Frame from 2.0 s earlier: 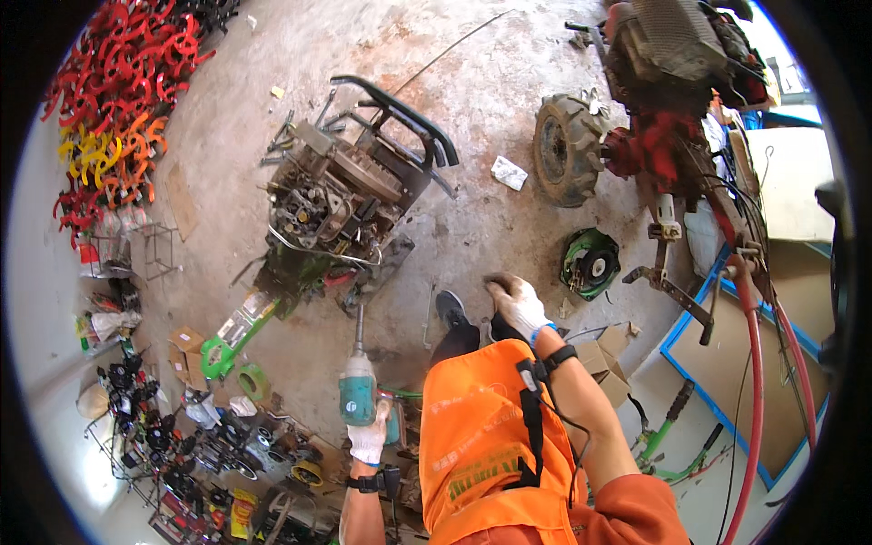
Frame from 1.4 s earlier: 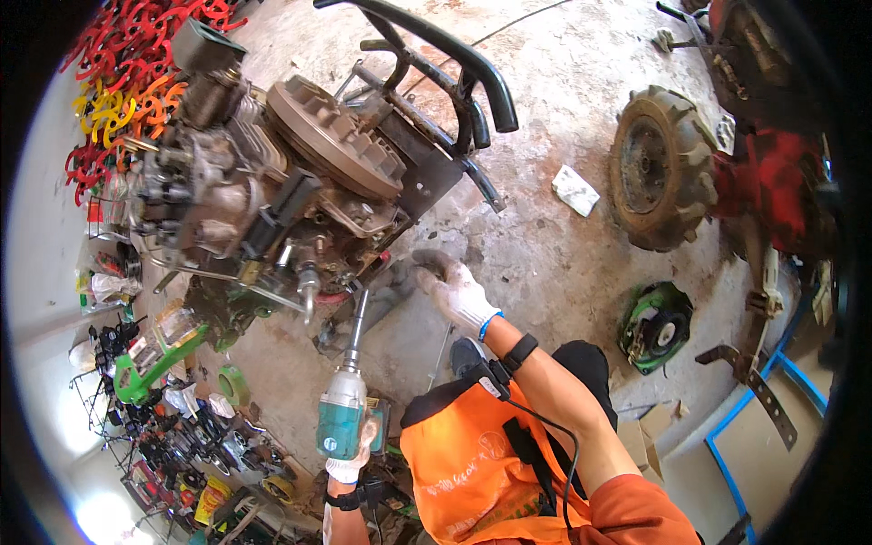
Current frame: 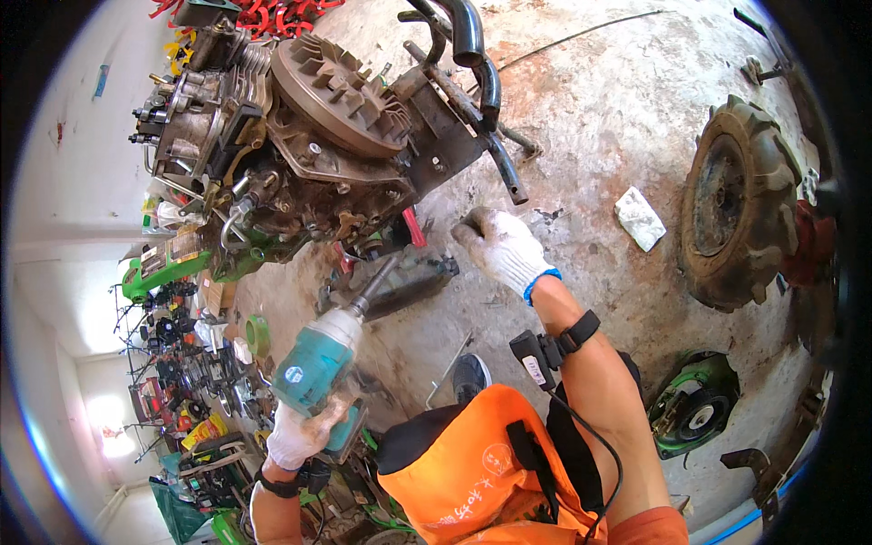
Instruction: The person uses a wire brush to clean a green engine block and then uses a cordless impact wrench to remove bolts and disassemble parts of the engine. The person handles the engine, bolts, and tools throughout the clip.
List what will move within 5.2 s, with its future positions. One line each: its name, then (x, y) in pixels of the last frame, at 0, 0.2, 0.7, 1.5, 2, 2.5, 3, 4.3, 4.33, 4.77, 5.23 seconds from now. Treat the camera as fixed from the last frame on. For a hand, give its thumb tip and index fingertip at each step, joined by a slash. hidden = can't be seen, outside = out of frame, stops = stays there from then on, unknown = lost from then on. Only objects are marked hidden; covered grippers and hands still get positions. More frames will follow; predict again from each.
teal cordless impact wrench: (319, 361) (301, 352) (281, 279) (278, 238) (280, 261) (359, 382) (348, 366) (344, 331) stops
left hand: (339, 401)/(335, 379) (326, 394)/(321, 367) (306, 355)/(316, 319) (304, 281)/(307, 256) (314, 308)/(310, 285) (382, 410)/(368, 385) (367, 392)/(366, 361) (345, 350)/(337, 342) (347, 350)/(337, 341) (445, 394)/(441, 389) (412, 373)/(412, 369)
right hand: (462, 230)/(468, 234) (442, 257)/(462, 261) (427, 252)/(445, 257) (420, 248)/(435, 247) (433, 240)/(445, 238) (457, 239)/(465, 232) (463, 248)/(468, 232) (526, 282)/(531, 269) (525, 283)/(529, 269) (508, 281)/(506, 267) (524, 268)/(520, 255)

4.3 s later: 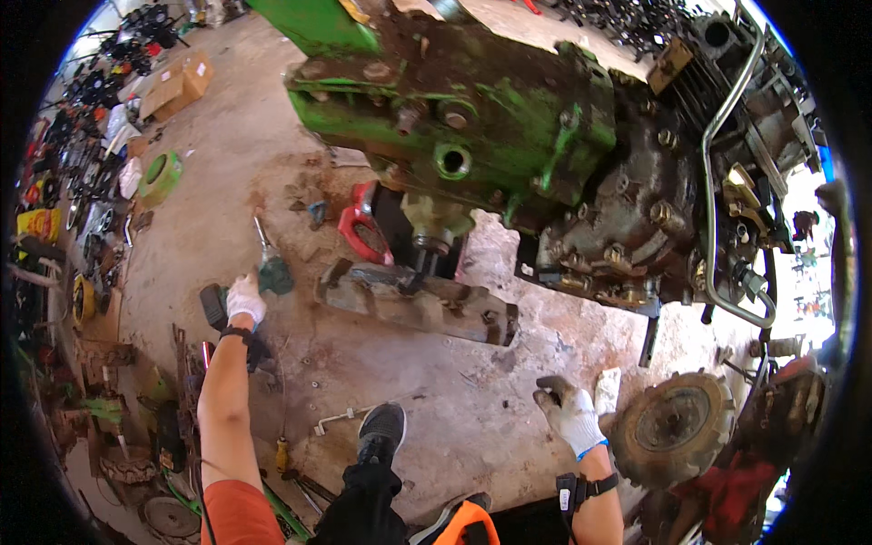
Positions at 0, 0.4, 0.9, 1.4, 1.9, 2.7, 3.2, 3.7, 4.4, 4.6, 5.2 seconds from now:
silver open-end wrench: hidden (355, 164) (355, 164) (355, 164) (355, 164) (353, 168) (265, 236) (584, 319) (567, 290) (585, 305) (599, 311)
left hand: (259, 295)/(254, 275) (340, 419)/(338, 410) (318, 377)/(319, 370) (299, 311)/(296, 302) (346, 195)/(346, 181) (351, 177)/(352, 171) (272, 271)/(281, 241) (575, 325)/(556, 333) (546, 287)/(539, 299) (566, 304)/(561, 322) (596, 302)/(593, 315)
right hand: (537, 393)/(541, 382) (542, 390)/(543, 375) (549, 383)/(549, 369) (528, 369)/(529, 356) (548, 367)/(554, 362) (566, 382)/(570, 367) (554, 316)/(555, 315) (588, 298)/(578, 285) (555, 281)/(548, 261) (565, 286)/(545, 274) (582, 286)/(553, 277)

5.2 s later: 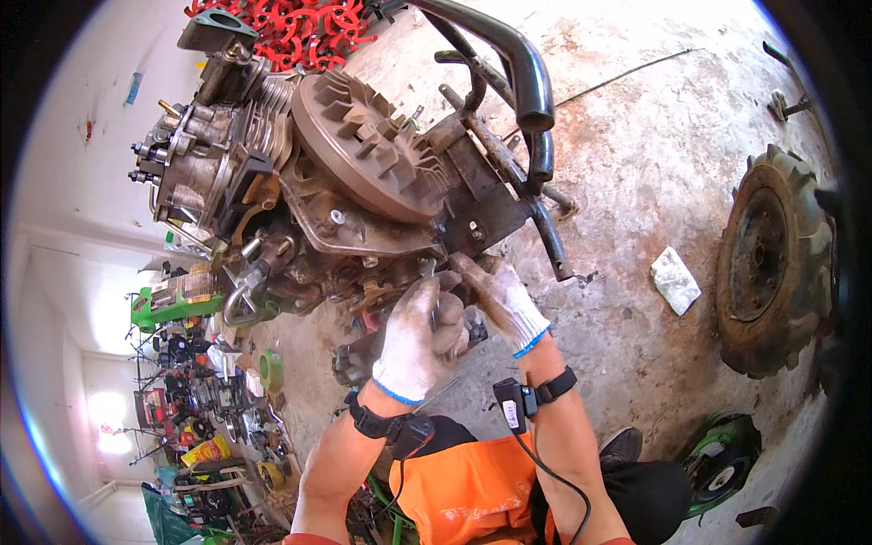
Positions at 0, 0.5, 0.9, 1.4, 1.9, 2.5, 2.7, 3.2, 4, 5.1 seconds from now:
left hand: (433, 280)/(449, 287) (424, 284)/(448, 294) (428, 287)/(450, 294) (429, 285)/(447, 293) (429, 279)/(441, 299) (437, 277)/(464, 299) (442, 279)/(466, 299) (427, 311)/(436, 319) (443, 285)/(458, 294) (445, 287)/(465, 295)
right hand: (457, 259)/(447, 267) (454, 261)/(449, 272) (455, 259)/(448, 268) (487, 254)/(478, 254) (529, 200)/(530, 218) (533, 201)/(531, 212) stops

